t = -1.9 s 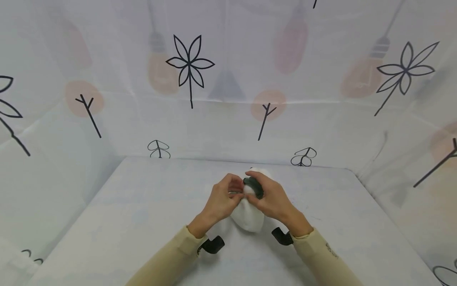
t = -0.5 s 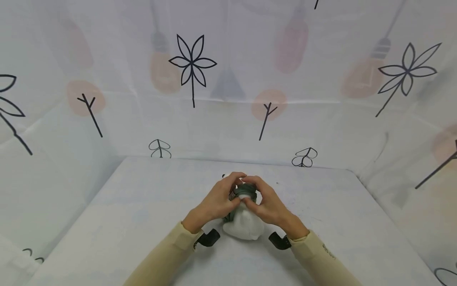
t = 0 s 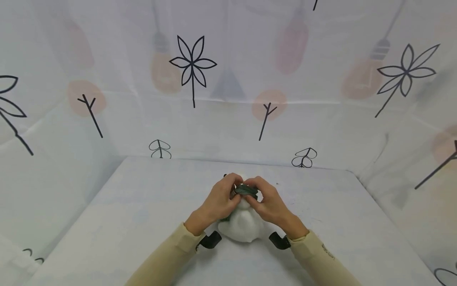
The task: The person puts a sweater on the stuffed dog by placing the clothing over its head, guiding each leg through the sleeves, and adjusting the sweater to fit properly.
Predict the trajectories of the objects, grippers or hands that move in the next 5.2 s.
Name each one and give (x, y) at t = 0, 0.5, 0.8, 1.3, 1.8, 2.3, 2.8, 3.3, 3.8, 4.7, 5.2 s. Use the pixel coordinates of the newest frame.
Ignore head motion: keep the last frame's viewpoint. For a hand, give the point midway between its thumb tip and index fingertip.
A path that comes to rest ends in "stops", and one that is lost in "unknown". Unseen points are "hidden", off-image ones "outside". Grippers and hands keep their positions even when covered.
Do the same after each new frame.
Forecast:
white stuffed dog: (243, 211) (243, 211) (243, 210) (244, 210) (245, 211) (245, 209) (250, 209) (250, 208) (250, 205) (243, 180) (244, 184)
small green sweater: (246, 191) (245, 192) (246, 197) (246, 200) (247, 197) (247, 197) (247, 200) (247, 202) (245, 200) (243, 187) (243, 201)
left hand: (248, 189) (247, 194) (246, 195) (248, 196) (253, 197) (252, 194) (253, 198) (252, 196) (242, 195) (237, 185) (242, 187)
right hand: (251, 191) (253, 192) (255, 191) (256, 197) (257, 195) (258, 190) (262, 187) (260, 188) (261, 190) (264, 188) (259, 191)

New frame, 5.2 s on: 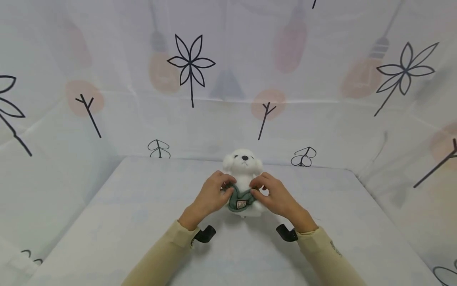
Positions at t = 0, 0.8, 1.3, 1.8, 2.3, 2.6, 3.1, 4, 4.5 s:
right hand: (258, 191) (265, 181) (260, 184) (259, 185) (260, 184) (259, 181) (256, 184) (253, 187) (250, 190)

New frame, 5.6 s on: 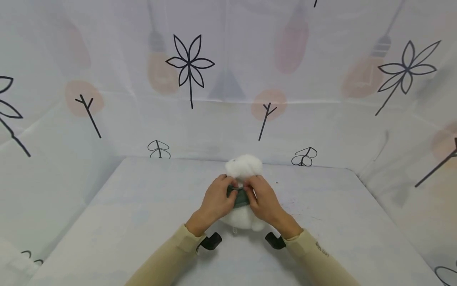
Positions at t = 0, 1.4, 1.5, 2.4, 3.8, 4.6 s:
white stuffed dog: (241, 191) (242, 198) (242, 198) (241, 200) (233, 195) (232, 191)
small green sweater: (240, 196) (242, 201) (242, 201) (241, 202) (234, 205) (233, 199)
left hand: (243, 190) (244, 194) (244, 193) (243, 191) (237, 221) (233, 220)
right hand: (251, 188) (253, 196) (253, 197) (256, 198) (248, 222) (247, 223)

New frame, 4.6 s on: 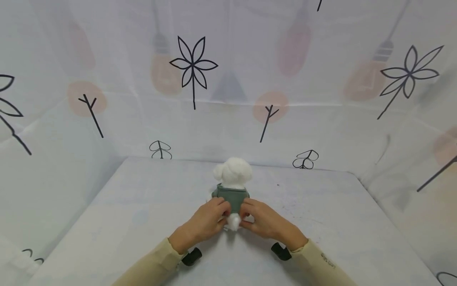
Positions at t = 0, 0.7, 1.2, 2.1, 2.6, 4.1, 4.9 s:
small green sweater: (233, 199) (233, 199) (233, 199) (237, 203) (234, 204) (233, 206) (242, 202)
left hand: (233, 219) (230, 219) (233, 214) (240, 219) (221, 185) (230, 174) (221, 180)
right hand: (247, 223) (248, 221) (249, 214) (252, 205) (248, 205) (241, 185) (248, 184)

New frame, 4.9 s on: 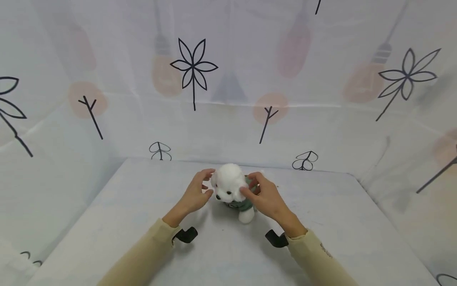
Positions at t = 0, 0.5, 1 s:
left hand: (221, 181) (228, 187) (229, 188)

